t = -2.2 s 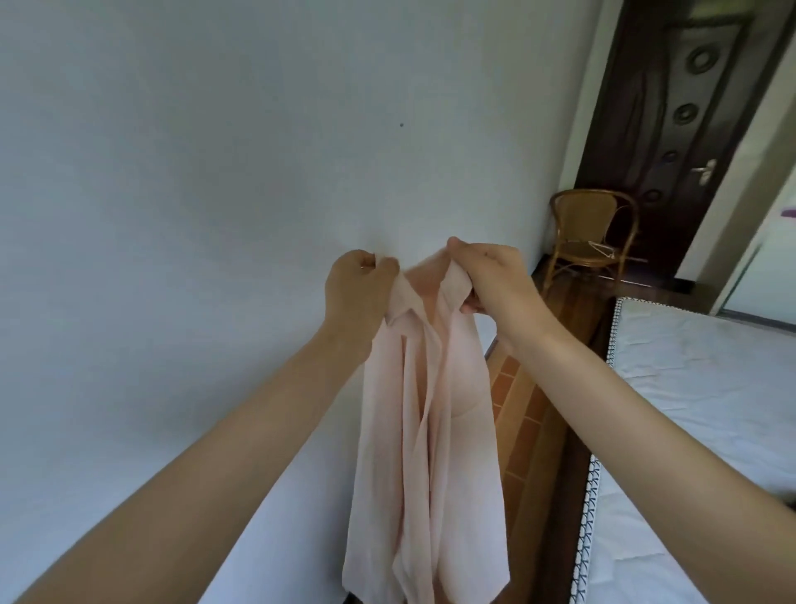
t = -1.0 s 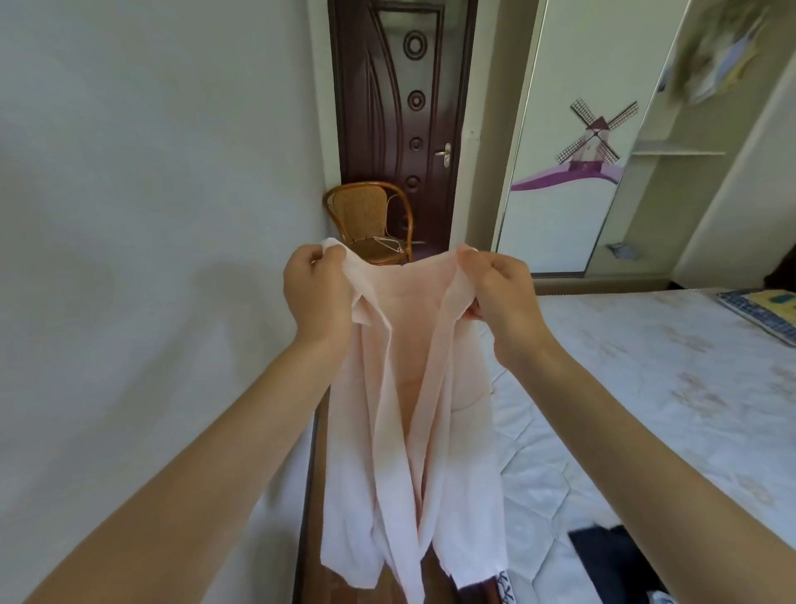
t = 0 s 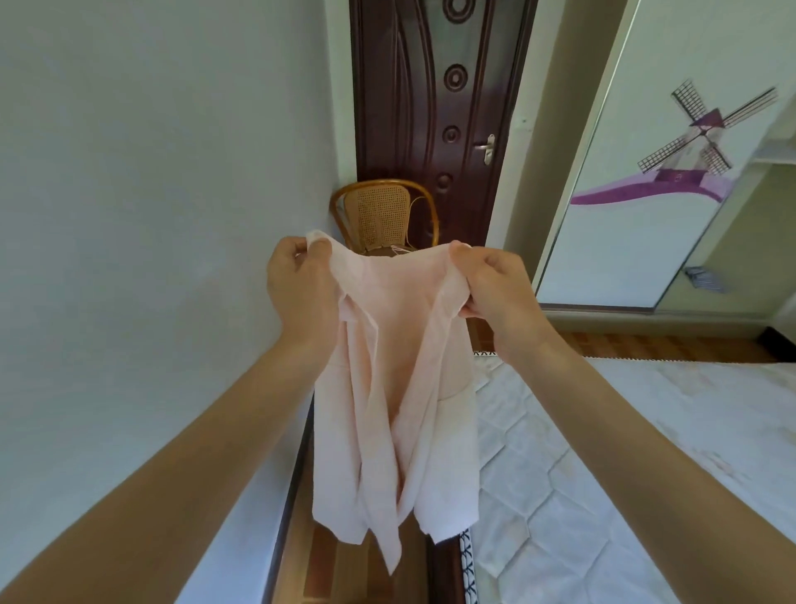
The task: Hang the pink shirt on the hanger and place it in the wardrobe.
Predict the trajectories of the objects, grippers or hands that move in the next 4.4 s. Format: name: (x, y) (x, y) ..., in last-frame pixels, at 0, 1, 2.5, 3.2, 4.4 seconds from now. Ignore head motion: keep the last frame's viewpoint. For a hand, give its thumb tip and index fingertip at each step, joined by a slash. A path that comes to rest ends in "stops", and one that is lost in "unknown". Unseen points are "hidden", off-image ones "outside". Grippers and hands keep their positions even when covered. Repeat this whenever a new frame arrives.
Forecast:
pink shirt: (394, 386) (375, 216) (376, 162) (383, 188) (386, 236)
left hand: (318, 241)/(320, 257) (349, 167)/(350, 172) (358, 142)/(358, 145) (363, 172)/(364, 178) (374, 228)/(374, 231)
right hand: (454, 242)/(447, 274) (411, 159)/(405, 171) (391, 141)/(391, 145) (391, 177)/(393, 180) (413, 260)/(415, 262)

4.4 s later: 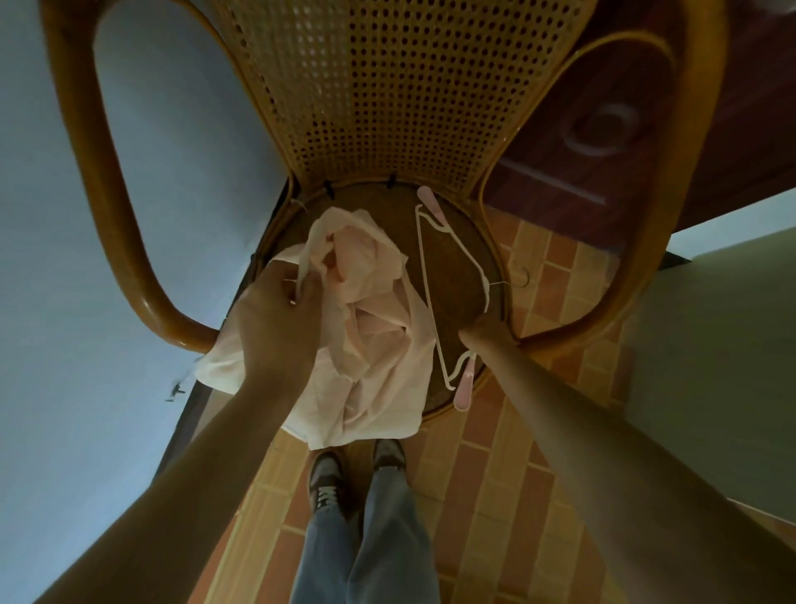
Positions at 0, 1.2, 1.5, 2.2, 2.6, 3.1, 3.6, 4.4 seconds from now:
pink shirt: (358, 336) (359, 345) (315, 373) hidden hidden hidden hidden hidden
pink and cream hanger: (458, 293) (463, 264) (505, 180) hidden hidden hidden hidden hidden
left hand: (309, 263)/(308, 280) (239, 225)/(258, 224) outside unknown
right hand: (465, 330)/(469, 337) (499, 268)/(485, 268) (562, 144)/(541, 158) unknown

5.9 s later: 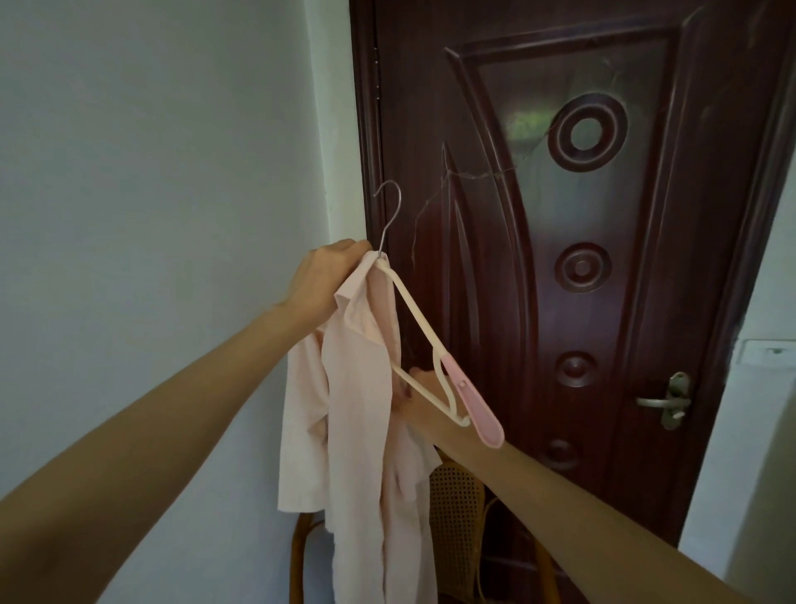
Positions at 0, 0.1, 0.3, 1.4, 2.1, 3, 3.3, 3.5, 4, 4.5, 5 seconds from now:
pink shirt: hidden hidden (366, 433) (365, 446) (421, 437) (429, 448) (444, 446) (444, 441) (446, 451) (441, 452) (444, 461)
pink and cream hanger: hidden hidden (378, 317) (396, 313) (395, 313) (426, 319) (444, 311) (470, 303) (481, 316) (452, 311) (449, 326)

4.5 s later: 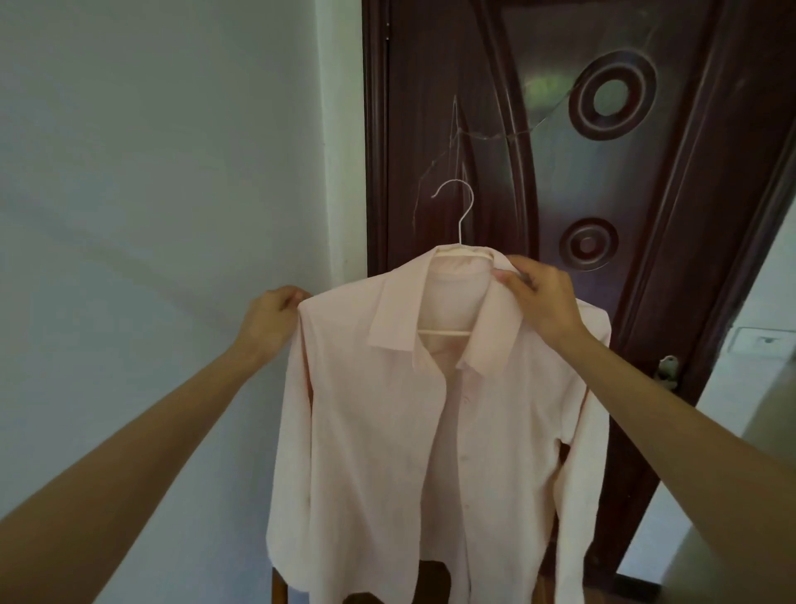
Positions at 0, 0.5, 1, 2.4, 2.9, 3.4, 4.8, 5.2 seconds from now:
pink shirt: (435, 423) (439, 432) (424, 437) (422, 429) (397, 425) (405, 431) (411, 420) (407, 428)
pink and cream hanger: (456, 280) (452, 296) (447, 303) (426, 286) (397, 279) (393, 289) (373, 282) (385, 286)
left hand: (292, 308)/(313, 307) (341, 313)/(347, 318) (327, 313)/(319, 325) (338, 292)/(344, 292) (309, 285)/(318, 286) (311, 295)/(322, 298) (287, 303)/(302, 306) (298, 295)/(315, 299)
right hand: (498, 270)/(492, 262) (495, 282)/(487, 273) (487, 289)/(485, 287) (471, 279)/(469, 268) (503, 300)/(502, 263) (524, 285)/(499, 274) (551, 281)/(539, 267) (534, 289)/(531, 312)

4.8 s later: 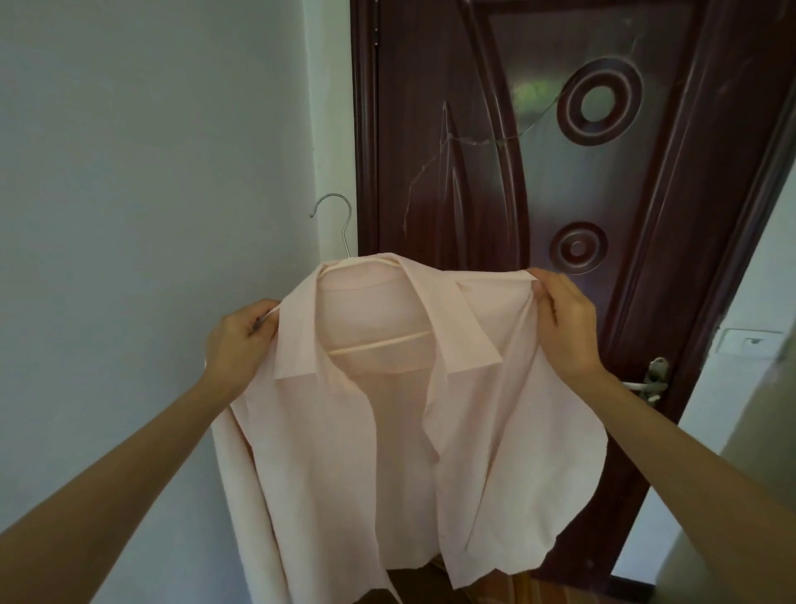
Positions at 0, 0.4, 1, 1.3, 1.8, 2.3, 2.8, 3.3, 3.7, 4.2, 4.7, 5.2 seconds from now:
pink shirt: (404, 430) (400, 438) (377, 440) (381, 443) (388, 440) (387, 425) (386, 434) (403, 422) (477, 414) (581, 492) outside hidden
pink and cream hanger: (364, 289) (377, 293) (378, 294) (380, 297) (392, 303) (395, 287) (396, 291) (429, 278) (521, 268) (671, 364) outside hidden
left hand: (276, 311)/(291, 314) (288, 303)/(305, 306) (286, 303)/(299, 304) (288, 303)/(299, 303) (300, 304)/(311, 303) (305, 292)/(314, 295) (305, 300)/(304, 304) (344, 283)/(338, 289) (424, 263)/(420, 268) (537, 326)/(536, 329) outside unknown
right hand: (543, 287)/(531, 272) (527, 294)/(524, 317) (483, 285)/(479, 291) (479, 287)/(470, 301) (471, 272)/(470, 303) (452, 278)/(463, 292) (449, 281)/(455, 297) (490, 276)/(501, 296) (595, 270)/(602, 286) outside unknown

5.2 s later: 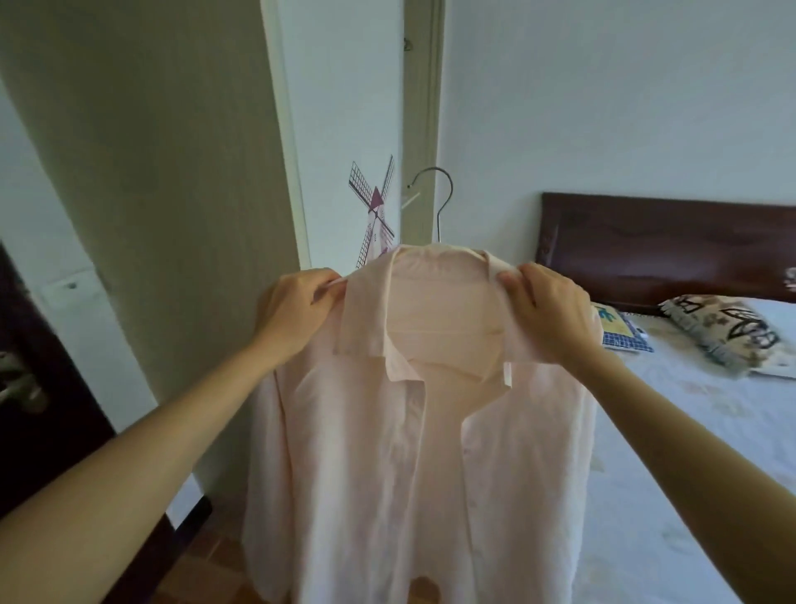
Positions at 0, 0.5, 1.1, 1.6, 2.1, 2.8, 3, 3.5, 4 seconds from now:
pink shirt: (420, 430) (505, 342) (499, 263) (500, 227) (504, 203) (477, 173) (468, 171) (453, 158) (429, 150)
pink and cream hanger: (439, 274) (520, 246) (513, 192) (514, 171) (508, 157) (478, 126) (467, 124) (447, 115) (422, 97)
left hand: (344, 280)/(338, 290) (452, 246)/(441, 257) (466, 193)/(463, 200) (477, 172)/(473, 181) (478, 158)/(469, 167) (453, 131)/(446, 136) (442, 127)/(437, 131) (433, 117)/(422, 121) (409, 98)/(402, 100)
right hand: (509, 271)/(525, 295) (578, 245)/(584, 263) (552, 191)/(558, 205) (546, 171)/(551, 182) (535, 157)/(539, 166) (499, 124)/(502, 130) (487, 122)/(490, 128) (461, 114)/(463, 120) (438, 104)/(439, 110)

